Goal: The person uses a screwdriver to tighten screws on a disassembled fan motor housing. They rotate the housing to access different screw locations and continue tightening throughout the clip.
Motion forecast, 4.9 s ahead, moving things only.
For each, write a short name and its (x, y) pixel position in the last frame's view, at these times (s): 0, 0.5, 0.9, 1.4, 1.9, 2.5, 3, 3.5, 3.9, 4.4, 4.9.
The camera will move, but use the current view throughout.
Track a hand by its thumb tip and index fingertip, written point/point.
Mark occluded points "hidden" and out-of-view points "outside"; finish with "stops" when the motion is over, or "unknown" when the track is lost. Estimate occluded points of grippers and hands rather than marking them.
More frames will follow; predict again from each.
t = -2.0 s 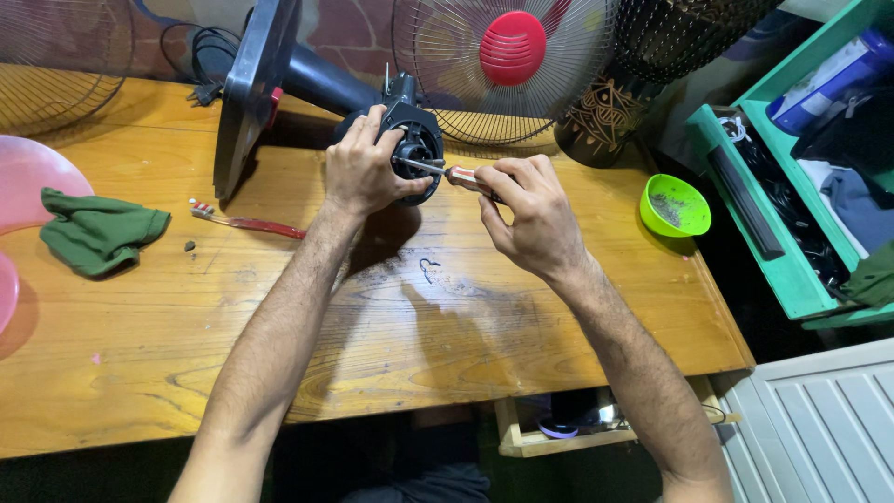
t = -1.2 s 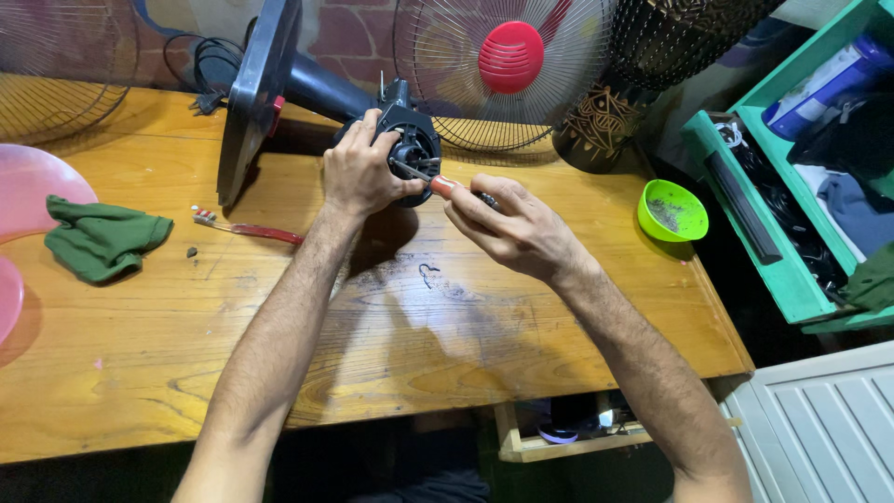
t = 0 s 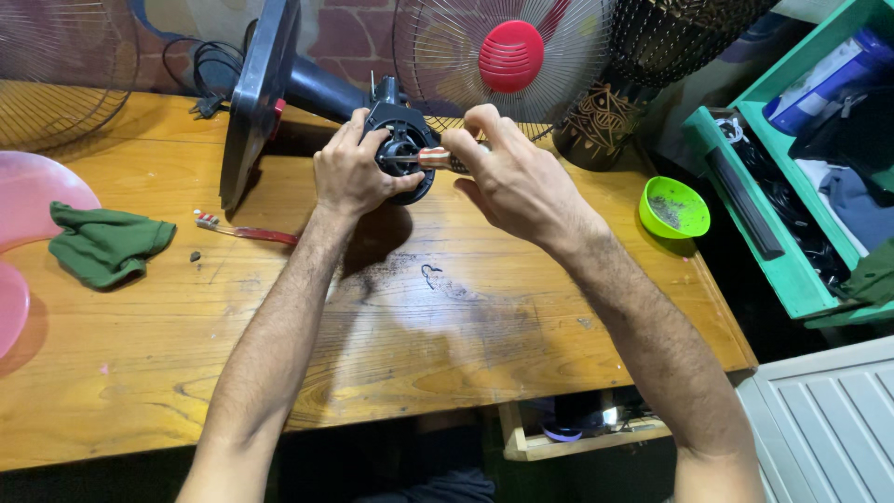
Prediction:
screwdriver with patterned handle: (441, 158) (426, 156) (423, 157) (423, 149) (425, 141) (508, 135) (461, 161) (455, 161) (441, 153) (440, 139) (416, 138)
black fan motor housing with stand: (394, 140) (395, 141) (396, 141) (391, 141) (392, 141) (388, 140) (388, 138) (391, 138) (389, 139) (379, 132) (375, 133)
left hand: (421, 178)/(386, 136) (421, 178)/(390, 131) (421, 179)/(388, 133) (421, 175)/(385, 133) (420, 175)/(384, 135) (413, 171)/(379, 130) (414, 158)/(378, 129) (414, 155)/(382, 127) (415, 156)/(383, 128) (404, 149)/(370, 126) (398, 147)/(366, 126)
right hand: (446, 177)/(454, 141) (433, 164)/(437, 131) (432, 168)/(434, 136) (420, 168)/(443, 131) (405, 157)/(448, 126) (530, 106)/(541, 101) (472, 154)/(487, 135) (469, 173)/(471, 145) (435, 154)/(470, 131) (434, 156)/(453, 106) (412, 156)/(408, 110)

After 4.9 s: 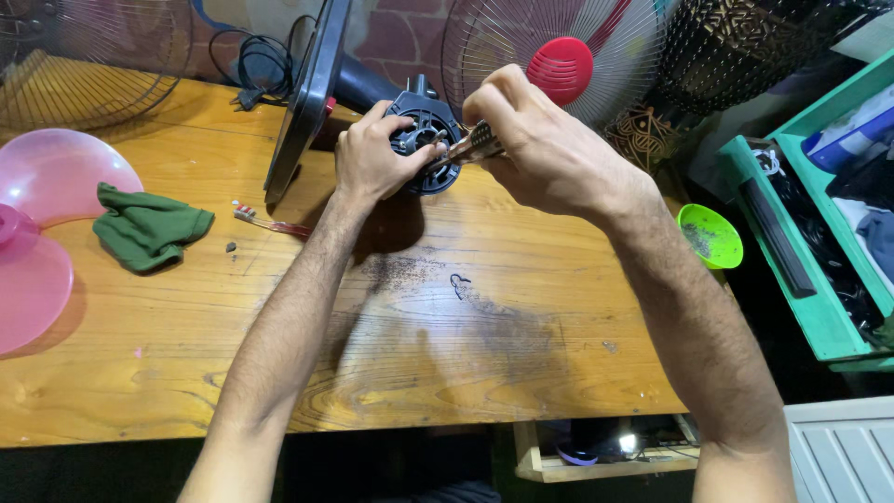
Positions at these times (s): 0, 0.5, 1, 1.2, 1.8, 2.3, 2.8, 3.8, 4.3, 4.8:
screwdriver with patterned handle: (475, 144) (483, 130) (475, 138) (488, 135) (490, 133) (478, 177) (488, 178) (479, 114) (458, 97) (441, 95)
black fan motor housing with stand: (420, 133) (420, 130) (418, 131) (417, 132) (418, 134) (431, 164) (437, 164) (409, 126) stops
left hand: (442, 149)/(412, 125) (438, 145)/(408, 123) (437, 146)/(408, 125) (439, 145)/(407, 123) (430, 149)/(406, 122) (418, 212)/(430, 154) (415, 212)/(437, 153) (395, 165)/(396, 105) stops
right hand: (468, 161)/(472, 116) (463, 133)/(497, 108) (467, 157)/(473, 120) (483, 138)/(501, 112) (482, 124)/(502, 116) (474, 173)/(492, 163) (487, 173)/(502, 164) (484, 98)/(499, 80) (459, 79)/(472, 56) (441, 95)/(448, 70)

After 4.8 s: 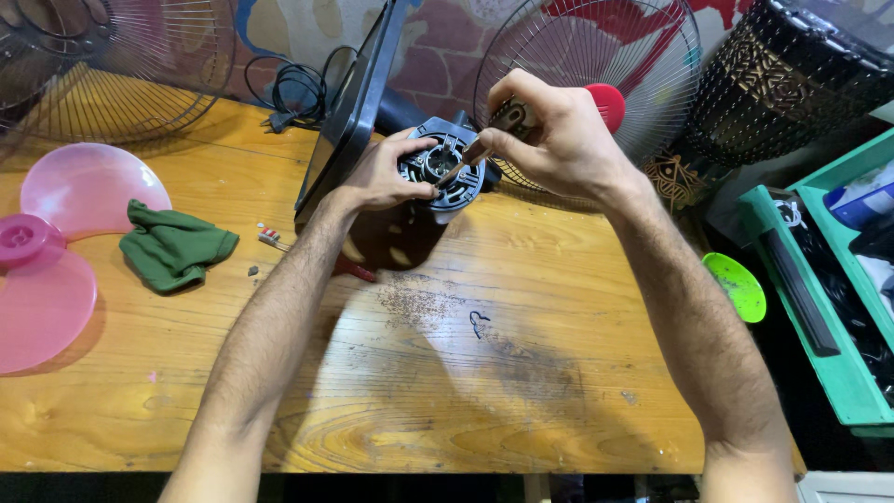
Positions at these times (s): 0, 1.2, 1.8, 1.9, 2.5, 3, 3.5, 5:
screwdriver with patterned handle: (486, 138) (464, 121) (464, 130) (463, 136) (489, 137) (477, 134) (469, 132) (479, 123)
black fan motor housing with stand: (440, 165) (443, 170) (445, 171) (445, 171) (448, 182) (448, 184) (449, 185) (468, 191)
left hand: (431, 196)/(435, 143) (431, 199)/(437, 143) (429, 234)/(439, 141) (432, 228)/(439, 140) (432, 230)/(439, 158) (436, 239)/(442, 160) (442, 242)/(445, 154) (496, 164)/(475, 119)
right hand: (486, 138)/(495, 115) (467, 131)/(469, 81) (450, 146)/(468, 101) (449, 140)/(476, 99) (480, 149)/(490, 93) (468, 147)/(465, 95) (460, 144)/(453, 92) (460, 140)/(494, 99)

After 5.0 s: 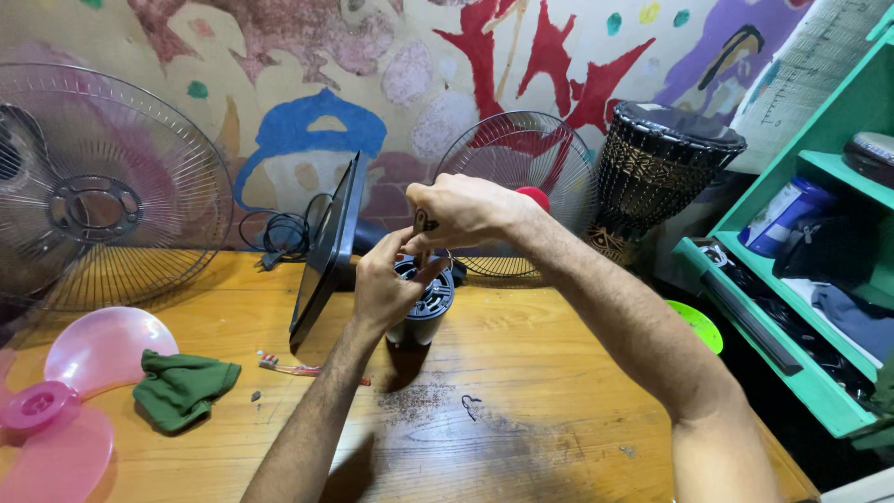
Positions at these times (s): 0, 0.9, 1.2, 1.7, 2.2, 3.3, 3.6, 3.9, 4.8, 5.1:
screwdriver with patterned handle: (423, 235) (395, 212) (406, 226) (412, 236) (403, 234) (405, 241) (393, 237) (410, 227) (393, 244) (408, 247)
black fan motor housing with stand: (426, 291) (412, 289) (416, 292) (413, 297) (412, 302) (409, 292) stops
left hand: (445, 263)/(421, 231) (402, 250)/(406, 240) (408, 256)/(416, 238) (405, 264)/(416, 249) (400, 266)/(417, 260) (426, 320)/(413, 262) (425, 319)/(410, 270) (426, 322)/(409, 274) (426, 332)/(412, 271) (424, 330)/(408, 269)
right hand: (410, 252)/(432, 213) (364, 215)/(383, 182) (408, 213)/(388, 182) (409, 213)/(408, 195) (401, 203)/(388, 213) (394, 222)/(400, 237) (367, 206)/(381, 222) (390, 176)/(392, 185) (372, 201)/(388, 231) (408, 168)/(404, 201)

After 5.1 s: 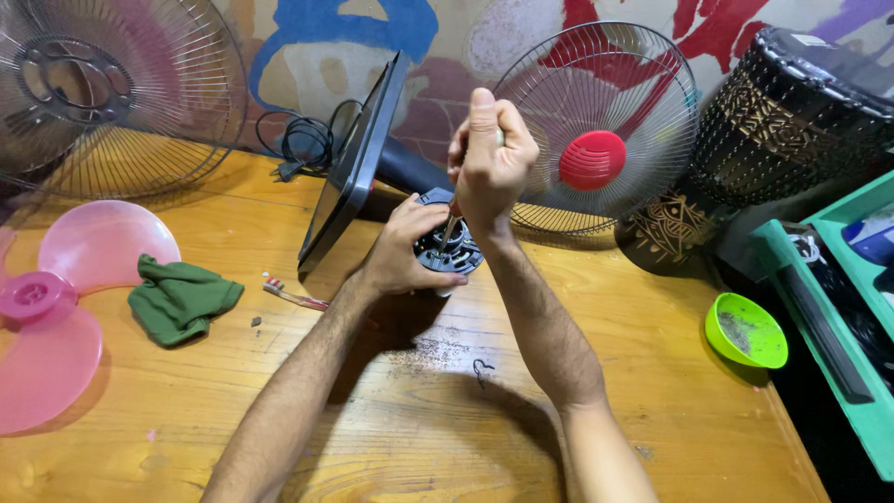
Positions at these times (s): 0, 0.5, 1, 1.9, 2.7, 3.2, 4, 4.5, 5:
screwdriver with patterned handle: (461, 196) (462, 196) (448, 191) (470, 191) (459, 179) (477, 174) (480, 200) (484, 192) (470, 194)
black fan motor housing with stand: (447, 243) (456, 241) (453, 244) (458, 237) (455, 243) (460, 242) (462, 245) (463, 236) (464, 236)
left hand: (461, 285)/(455, 215) (466, 283)/(465, 219) (466, 280)/(462, 220) (456, 248)/(458, 213) (453, 248)/(445, 214) (452, 243)/(449, 234) (458, 250)/(453, 237) (453, 279)/(455, 230) (459, 279)/(457, 234)
right hand: (477, 97)/(466, 138) (459, 162)/(453, 168) (432, 129)/(436, 170) (463, 147)/(458, 157) (472, 129)/(444, 114) (452, 132)/(493, 120) (477, 204)/(485, 183) (493, 208)/(485, 182) (476, 205)/(508, 179)

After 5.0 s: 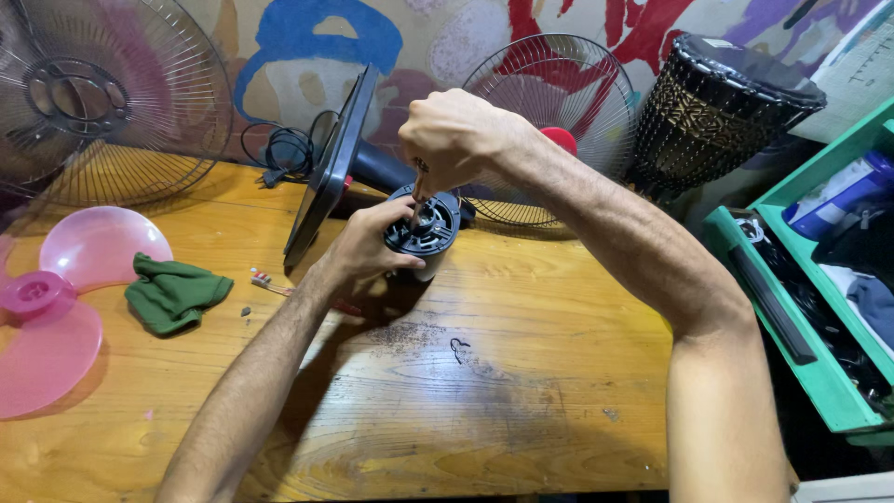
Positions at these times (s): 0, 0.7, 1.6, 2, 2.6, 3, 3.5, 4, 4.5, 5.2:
screwdriver with patterned handle: (420, 182) (425, 162) (415, 159) (401, 152) (390, 150) (392, 143) (396, 138) (391, 131) (401, 131) (414, 133)
left hand: (419, 265)/(415, 223) (425, 259)/(404, 194) (407, 229)/(397, 201) (403, 225)/(396, 199) (399, 210)/(399, 199) (405, 215)/(405, 203) (399, 210)/(405, 202) (399, 210)/(400, 205) (404, 210)/(406, 202) (408, 211)/(408, 203)
right hand: (427, 192)/(454, 167) (431, 169)/(436, 154) (422, 170)/(415, 149) (405, 149)/(402, 120) (389, 150)/(362, 119) (365, 127)/(378, 101) (376, 122)/(409, 86) (404, 115)/(396, 80) (377, 129)/(400, 78) (384, 113)/(420, 91)

